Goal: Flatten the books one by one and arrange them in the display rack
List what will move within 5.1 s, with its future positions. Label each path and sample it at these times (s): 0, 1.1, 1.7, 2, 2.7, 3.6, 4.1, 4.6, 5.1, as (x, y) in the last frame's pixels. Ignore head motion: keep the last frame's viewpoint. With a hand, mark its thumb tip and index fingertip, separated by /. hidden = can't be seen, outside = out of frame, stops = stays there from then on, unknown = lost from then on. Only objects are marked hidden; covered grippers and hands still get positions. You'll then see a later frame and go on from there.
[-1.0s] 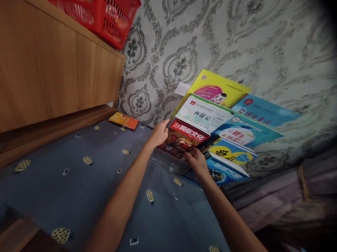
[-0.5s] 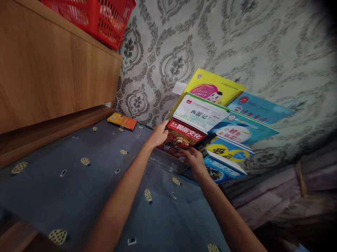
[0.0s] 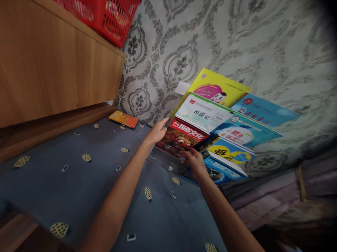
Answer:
right hand: (182, 151)/(183, 149) (171, 165)/(181, 154) (137, 182)/(134, 177) stops

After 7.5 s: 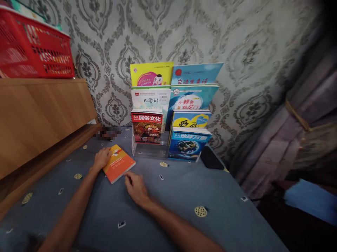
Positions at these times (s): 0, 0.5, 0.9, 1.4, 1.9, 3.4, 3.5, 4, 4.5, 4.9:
orange and yellow paperback book: (117, 163) (120, 186) (140, 201) (167, 200) (169, 197) (194, 201) stops
left hand: (111, 151)/(112, 149) (117, 163)/(120, 160) (137, 171)/(142, 169) (164, 170)/(169, 167) (160, 167)/(166, 166) (167, 163)/(172, 162) (166, 163)/(172, 162) (170, 167)/(176, 167) (197, 196)/(203, 191) (210, 231)/(223, 232)
right hand: (126, 179)/(120, 177) (133, 194)/(130, 185) (152, 197)/(145, 181) (176, 180)/(171, 171) (181, 175)/(175, 167) (186, 178)/(179, 175) (180, 186)/(173, 178) (188, 178)/(180, 171) (193, 173)/(186, 170) (194, 174)/(186, 170)

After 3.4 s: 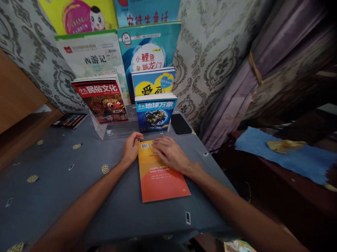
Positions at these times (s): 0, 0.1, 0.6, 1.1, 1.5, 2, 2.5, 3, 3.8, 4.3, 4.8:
orange and yellow paperback book: (161, 170) (161, 170) (161, 170) (161, 170) (161, 170) (161, 170) (161, 170) (161, 170) (168, 200) (167, 160) (157, 141)
left hand: (137, 140)/(143, 137) (136, 140)/(142, 137) (140, 143)/(147, 141) (165, 164)/(171, 157) (174, 190)/(185, 187) (177, 200)/(186, 193) (145, 151)/(153, 146) (143, 149)/(148, 143) (151, 159)/(151, 162) (148, 168)/(161, 163) (141, 148)/(150, 148)
right hand: (155, 150)/(149, 148) (148, 159)/(142, 152) (158, 149)/(151, 143) (162, 143)/(156, 141) (163, 143)/(156, 142) (164, 143)/(156, 143) (152, 156)/(149, 145) (142, 202)/(139, 177) (172, 237)/(149, 222) (172, 163)/(171, 151) (175, 135)/(178, 122)

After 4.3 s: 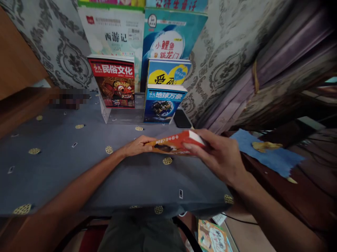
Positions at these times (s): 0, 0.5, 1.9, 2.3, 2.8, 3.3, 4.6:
orange and yellow paperback book: (175, 143) (165, 128) (158, 151) stops
left hand: (157, 148)/(165, 148) (150, 131)/(155, 135) (143, 134)/(148, 129) (147, 136)/(151, 130) (165, 151)/(172, 145) (168, 177)/(186, 177) (143, 164)/(150, 152)
right hand: (183, 144)/(180, 135) (184, 123)/(186, 112) (158, 136)/(152, 130) (169, 126)/(160, 124) (170, 125)/(159, 124) (169, 126)/(158, 124) (152, 164)/(153, 146)

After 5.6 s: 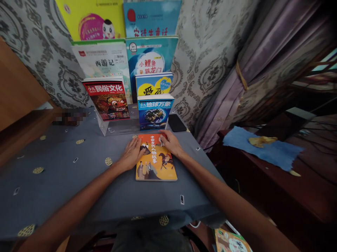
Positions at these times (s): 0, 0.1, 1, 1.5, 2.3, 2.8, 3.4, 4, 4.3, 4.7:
orange and yellow paperback book: (155, 157) (154, 158) (152, 158) (150, 156) (145, 157) (145, 158) (142, 164) (135, 166) stops
left hand: (144, 149)/(141, 139) (144, 148)/(142, 139) (142, 147)/(144, 139) (139, 144)/(139, 135) (137, 136)/(137, 140) (155, 145)/(152, 138) (157, 142)/(159, 143) (162, 161)/(161, 151) (161, 159)/(160, 151) (160, 157)/(161, 151)
right hand: (161, 136)/(158, 131) (163, 135)/(160, 130) (165, 131)/(162, 139) (161, 142)/(157, 137) (158, 143)/(154, 140) (159, 140)/(153, 142) (160, 142)/(165, 145) (159, 143)/(161, 145) stops

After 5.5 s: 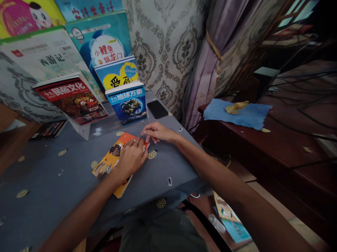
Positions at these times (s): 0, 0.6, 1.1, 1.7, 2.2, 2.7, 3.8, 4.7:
orange and yellow paperback book: (122, 162) (121, 163) (121, 162) (126, 149) (127, 148) (127, 148) (129, 151) (131, 152)
left hand: (145, 148)/(144, 141) (147, 150)/(144, 142) (118, 196)/(128, 168) (145, 168)/(140, 150) (144, 166)/(140, 153) (141, 165)/(140, 154) (122, 148)/(118, 139) (115, 134)/(117, 137)
right hand: (141, 133)/(142, 136) (144, 145)/(152, 142) (143, 143)/(152, 141) (144, 130)/(142, 130) (135, 153)/(132, 146) (136, 159)/(128, 144) (128, 143)/(130, 130) (127, 140)/(131, 129)

